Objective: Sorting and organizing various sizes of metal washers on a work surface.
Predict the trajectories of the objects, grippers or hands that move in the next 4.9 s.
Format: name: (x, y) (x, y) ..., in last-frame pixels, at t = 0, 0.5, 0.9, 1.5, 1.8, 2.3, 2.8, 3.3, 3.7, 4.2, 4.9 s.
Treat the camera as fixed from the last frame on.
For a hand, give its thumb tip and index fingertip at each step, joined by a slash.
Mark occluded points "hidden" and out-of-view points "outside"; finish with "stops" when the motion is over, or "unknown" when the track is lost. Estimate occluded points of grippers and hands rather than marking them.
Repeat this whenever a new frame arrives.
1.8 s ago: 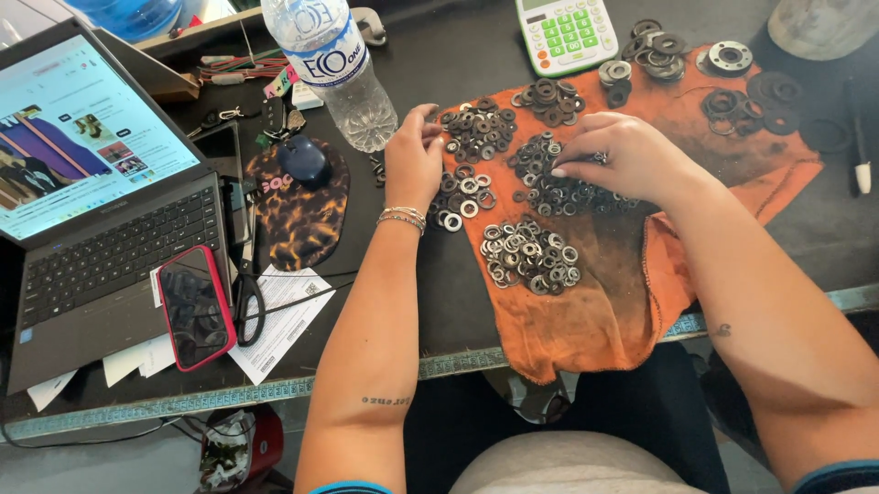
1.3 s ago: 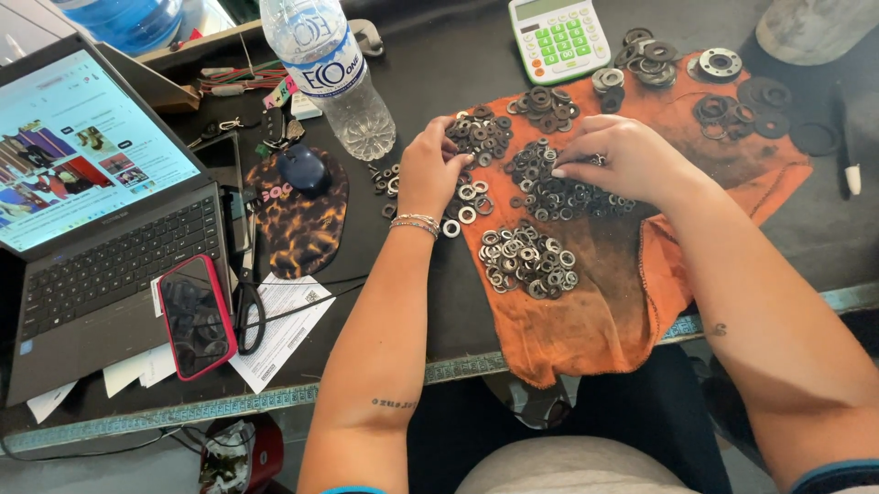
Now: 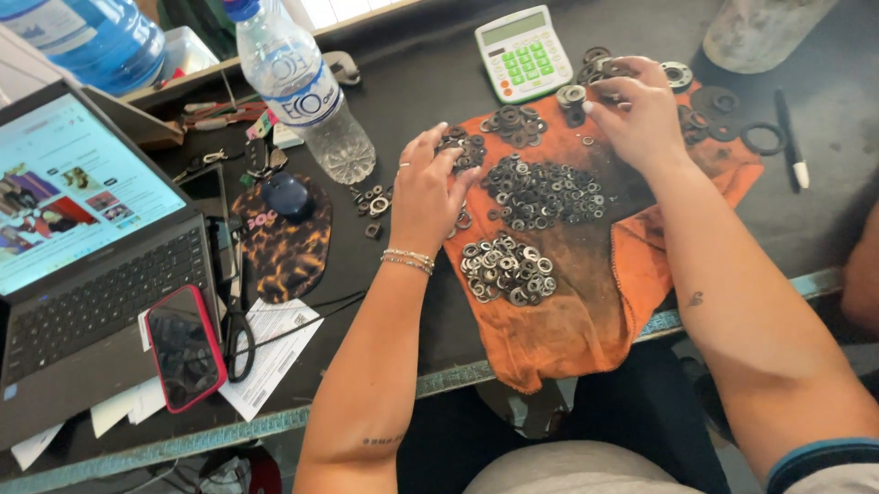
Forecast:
left hand: (471, 169)/(458, 149) (483, 176)/(480, 146) (517, 201)/(517, 168) (499, 204)/(493, 172) (486, 207)/(492, 160) (492, 202)/(494, 144) (506, 199)/(497, 140) (501, 201)/(497, 140) (491, 201)/(488, 139) (485, 201)/(487, 140) (481, 197)/(483, 140)
right hand: (590, 105)/(595, 86) (584, 132)/(589, 119) (567, 134)/(570, 119) (548, 144)/(549, 132) (545, 152)/(544, 136) (544, 162)/(541, 146) (516, 165)/(517, 157) (514, 165)/(512, 155) (505, 170)/(504, 165) (523, 172)/(523, 160) (521, 163)/(521, 157)

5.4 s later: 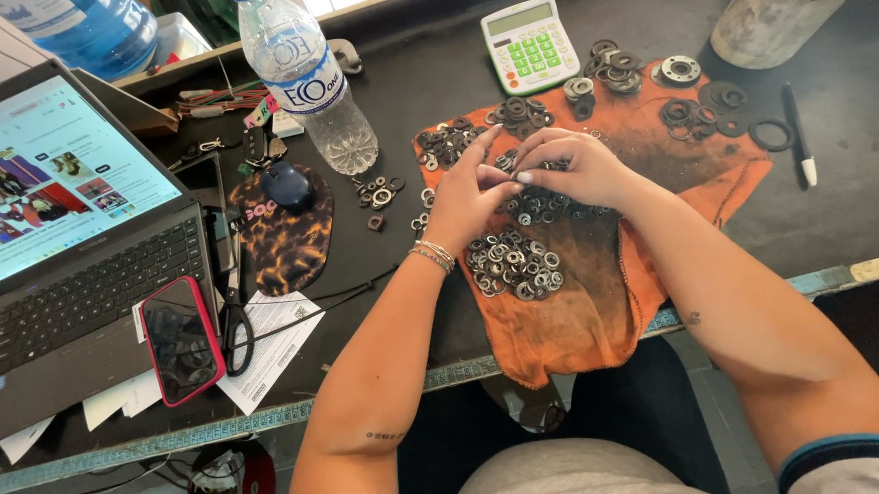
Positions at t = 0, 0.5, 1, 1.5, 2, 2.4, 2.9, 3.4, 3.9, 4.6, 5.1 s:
silver lock washer: (515, 177) (510, 236) hidden hidden hidden hidden hidden hidden hidden hidden hidden
small flat metal washer: hidden hidden hidden hidden hidden hidden (525, 161) (520, 155) (454, 145) (443, 129) hidden
left hand: (522, 191)/(501, 126) (503, 241)/(515, 224) (491, 200)/(497, 164) (499, 191)/(505, 138) (503, 166)/(516, 117) (503, 161)/(511, 109) (516, 164)/(505, 120) (521, 163)/(511, 124) (469, 150)/(449, 117) (444, 137)/(429, 108) (503, 158)/(487, 124)
right hand: (521, 177)/(519, 170) (541, 154)/(541, 144) (543, 158)/(542, 147) (536, 161)/(535, 150) (543, 151)/(542, 140) (546, 150)/(545, 138) (532, 172)/(530, 149) (527, 175)/(529, 151) (541, 159)/(539, 134) (538, 169)/(534, 145) (533, 170)/(527, 132)

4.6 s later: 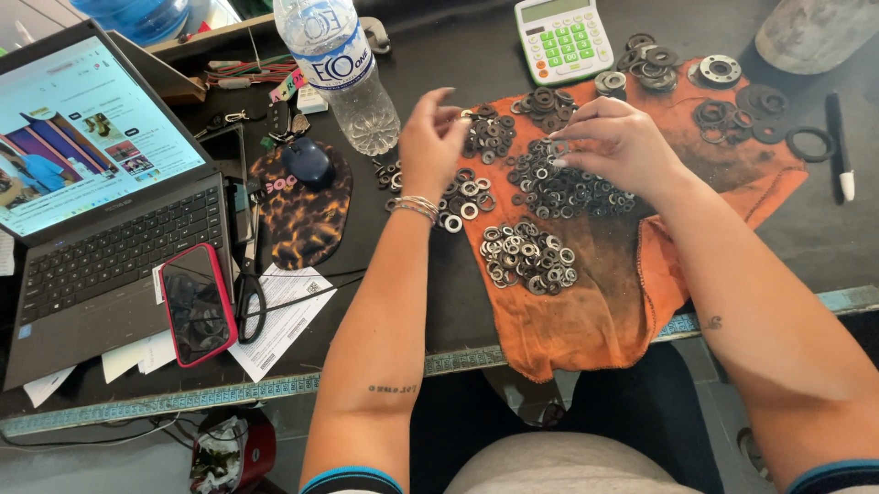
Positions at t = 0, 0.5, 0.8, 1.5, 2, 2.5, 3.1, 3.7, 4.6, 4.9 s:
left hand: (467, 123)/(455, 93) (526, 149)/(512, 113) (469, 140)/(457, 111) (513, 172)/(533, 126) (524, 172)/(535, 129) (531, 172)/(546, 137) (524, 178)/(542, 133) (544, 174)/(554, 132) (547, 179)/(564, 136) (545, 185)/(563, 137)
right hand: (560, 162)/(558, 138) (556, 163)/(553, 124) (576, 138)/(573, 117) (568, 142)/(550, 124) (552, 151)/(544, 153) (563, 150)/(560, 153) (562, 144)/(552, 140) (577, 160)/(573, 142) (562, 179)/(562, 164) (562, 171)/(562, 161)

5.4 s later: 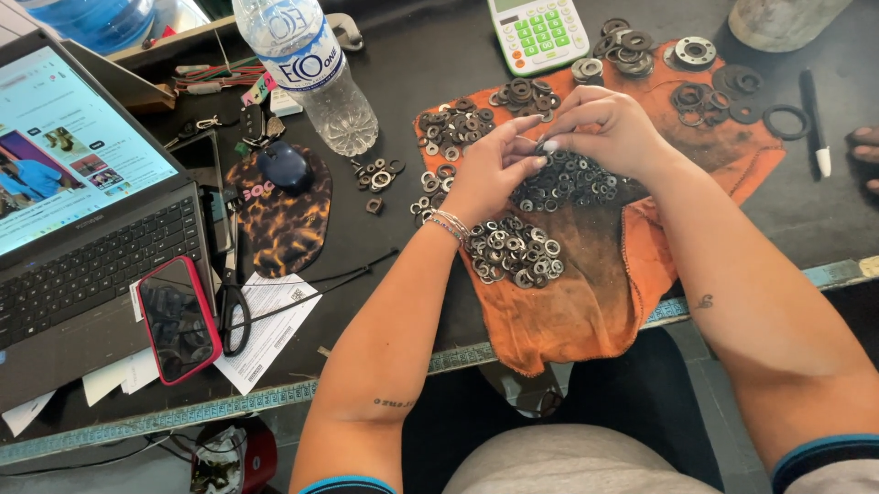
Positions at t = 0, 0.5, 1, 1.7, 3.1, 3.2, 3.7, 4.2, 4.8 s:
dark metal washer: (543, 147) (543, 140) (541, 135) (536, 131) (426, 114) (424, 113) hidden hidden hidden
small gray washer: hidden hidden hidden hidden (547, 117) (545, 119) (531, 138) (444, 122) hidden
left hand: (543, 164)/(541, 118) (546, 154)/(540, 116) (537, 145)/(534, 111) (531, 136)/(531, 108) (421, 107)/(416, 94) (418, 105)/(416, 93) (522, 145)/(527, 146) (456, 128)/(456, 131) (407, 97)/(428, 110)
right hand: (549, 144)/(548, 138) (550, 138)/(548, 132) (545, 140)/(542, 119) (539, 140)/(541, 127) (548, 125)/(549, 109) (546, 127)/(547, 112) (536, 142)/(531, 126) (534, 143)/(531, 121) (543, 131)/(543, 115)

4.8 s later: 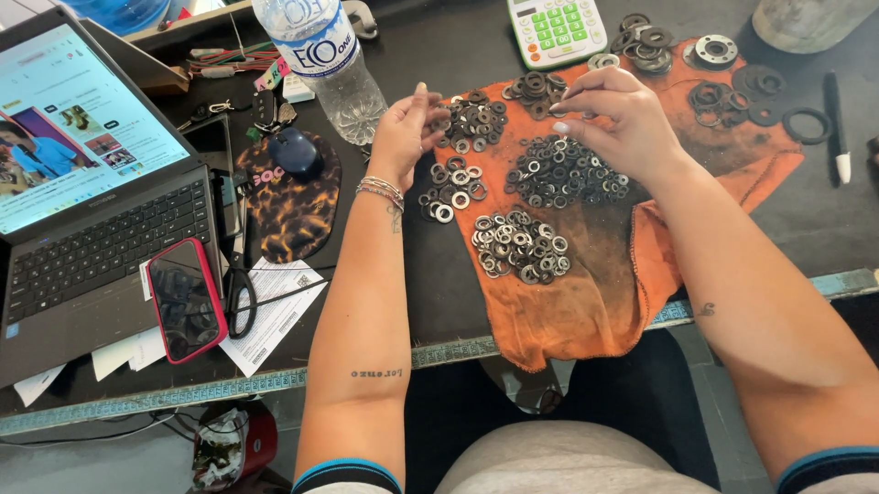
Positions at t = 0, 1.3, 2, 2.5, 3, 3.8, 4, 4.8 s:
dark flat washer: hidden (550, 140) (541, 140) (546, 135) (556, 126) (573, 105) (577, 103) (557, 130)
left hand: (421, 86)/(441, 100) (532, 170)/(537, 154) (529, 140)/(531, 131) (529, 125)/(543, 126) (475, 138)/(475, 115) (467, 136)/(465, 137) (476, 127)/(476, 122) (443, 85)/(445, 77)
right hand: (557, 125)/(557, 109) (562, 145)/(558, 134) (547, 159)/(539, 131) (553, 143)/(550, 124) (560, 135)/(560, 115) (575, 118)/(576, 98) (581, 114)/(582, 95) (561, 139)/(558, 121)

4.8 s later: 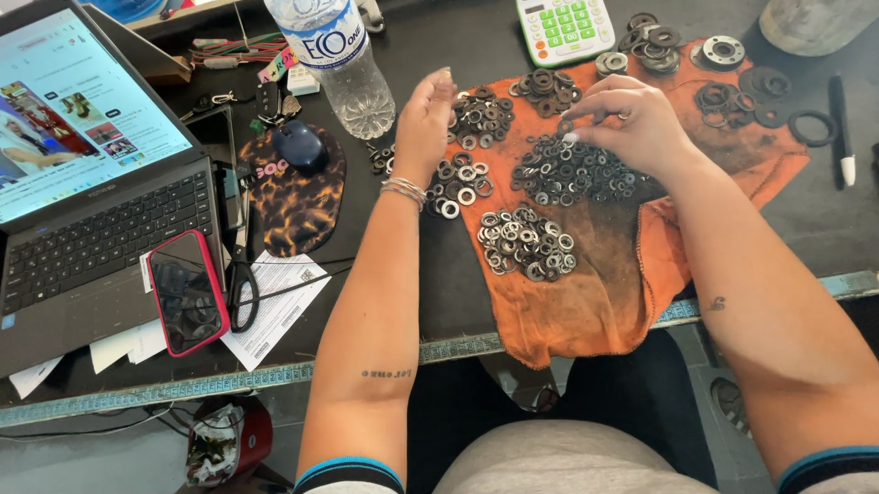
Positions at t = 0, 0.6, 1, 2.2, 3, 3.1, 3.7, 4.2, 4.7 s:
small steel washer: hidden hidden hidden hidden (529, 148) (530, 145) (477, 114) (458, 109) hidden
left hand: (453, 80)/(453, 72) (512, 120)/(501, 94) (470, 122)/(473, 94) (493, 155)/(503, 124) (520, 154)/(527, 143) (520, 152)/(528, 140) (483, 123)/(484, 96) (457, 115)/(451, 84) (491, 171)/(499, 143)
right hand: (569, 137)/(566, 119) (548, 151)/(544, 120) (532, 175)/(524, 161) (531, 175)/(536, 164) (543, 157)/(547, 157) (545, 154)/(549, 154) (551, 147)/(555, 146) stops

